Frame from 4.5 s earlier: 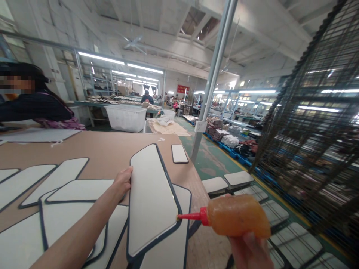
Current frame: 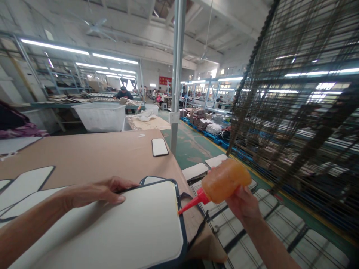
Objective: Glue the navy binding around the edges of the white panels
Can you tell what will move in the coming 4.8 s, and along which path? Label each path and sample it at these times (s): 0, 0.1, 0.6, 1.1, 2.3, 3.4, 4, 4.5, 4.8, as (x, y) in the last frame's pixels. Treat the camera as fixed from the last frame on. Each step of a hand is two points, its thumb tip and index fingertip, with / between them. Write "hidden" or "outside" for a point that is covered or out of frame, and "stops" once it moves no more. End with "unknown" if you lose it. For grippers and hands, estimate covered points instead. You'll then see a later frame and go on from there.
amber glue bottle with red nozzle: (224, 182) (224, 182) (223, 187) (223, 188) (205, 191) (199, 197) (199, 204) (195, 211) (204, 186)
long white panel with navy binding: (115, 232) (115, 232) (112, 228) (117, 220) (128, 213) (131, 210) (134, 204) (135, 194) (138, 186)
left hand: (128, 199)/(147, 188) (127, 198)/(146, 187) (124, 196)/(141, 185) (119, 193)/(133, 183) (126, 187)/(134, 178) (136, 173)/(143, 168) (137, 170)/(142, 166) (136, 166)/(137, 163) (132, 165)/(132, 162)
right hand: (239, 183)/(225, 164) (238, 184)/(224, 163) (238, 189)/(222, 165) (235, 193)/(234, 168) (213, 198)/(219, 175) (208, 203)/(205, 176) (209, 213)/(204, 183) (204, 222)/(207, 185) (216, 187)/(207, 178)

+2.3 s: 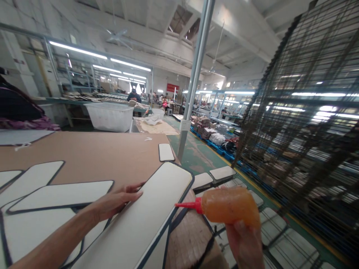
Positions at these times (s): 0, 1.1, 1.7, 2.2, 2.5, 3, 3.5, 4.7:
amber glue bottle with red nozzle: (228, 206) (223, 212) (223, 219) (219, 227) (226, 200) (236, 182) (221, 213) (206, 222)
long white panel with navy binding: (143, 220) (146, 217) (149, 211) (149, 200) (151, 192) (160, 205) (160, 195) (168, 212)
left hand: (145, 192)/(148, 184) (154, 178)/(157, 174) (155, 176)/(156, 172) (152, 172)/(152, 168) (147, 170)/(146, 166) (158, 180)/(155, 173) (158, 178)/(150, 173) (167, 194)/(159, 179)
right hand: (238, 215)/(242, 190) (237, 221)/(227, 190) (239, 231)/(226, 198) (236, 241)/(228, 199) (241, 203)/(226, 192) (247, 185)/(246, 175) (242, 212)/(231, 195) (218, 230)/(221, 203)

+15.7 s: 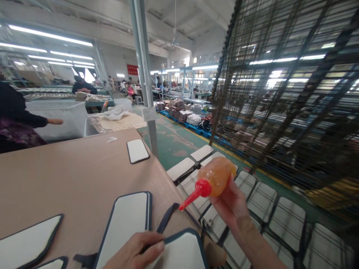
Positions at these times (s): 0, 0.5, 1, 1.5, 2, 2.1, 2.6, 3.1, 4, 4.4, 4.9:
amber glue bottle with red nozzle: (216, 177) (229, 178) (226, 179) (229, 178) (232, 180) (232, 180) (231, 183) (242, 189) (241, 185) (228, 172) (212, 169)
long white panel with navy binding: hidden (115, 253) outside outside (108, 267) (108, 267) outside outside (121, 234) (136, 216) (139, 215)
right hand: (231, 173)/(217, 165) (248, 175)/(229, 162) (242, 176)/(224, 162) (249, 180)/(227, 158) (251, 186)/(230, 154) (251, 186)/(228, 154) (249, 188)/(225, 158) (263, 193)/(233, 159) (257, 193)/(244, 159) (241, 179)/(240, 152) (223, 172)/(222, 150)

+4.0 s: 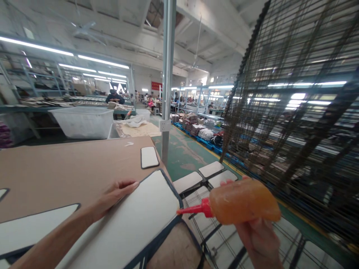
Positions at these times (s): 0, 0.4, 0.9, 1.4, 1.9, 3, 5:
amber glue bottle with red nozzle: (242, 202) (231, 188) (216, 183) (211, 186) (210, 194) (216, 216) hidden
long white panel with navy binding: (129, 226) (143, 214) (145, 214) (140, 219) (135, 225) (134, 224) hidden
left hand: (143, 186)/(141, 190) (145, 183)/(142, 188) (143, 185)/(142, 190) (140, 186)/(138, 190) (140, 182)/(139, 184) (137, 172)/(139, 172) unknown
right hand: (256, 210)/(248, 177) (241, 196)/(245, 170) (226, 187)/(227, 167) (222, 189)/(218, 167) (221, 198)/(213, 171) (230, 224)/(214, 186) unknown

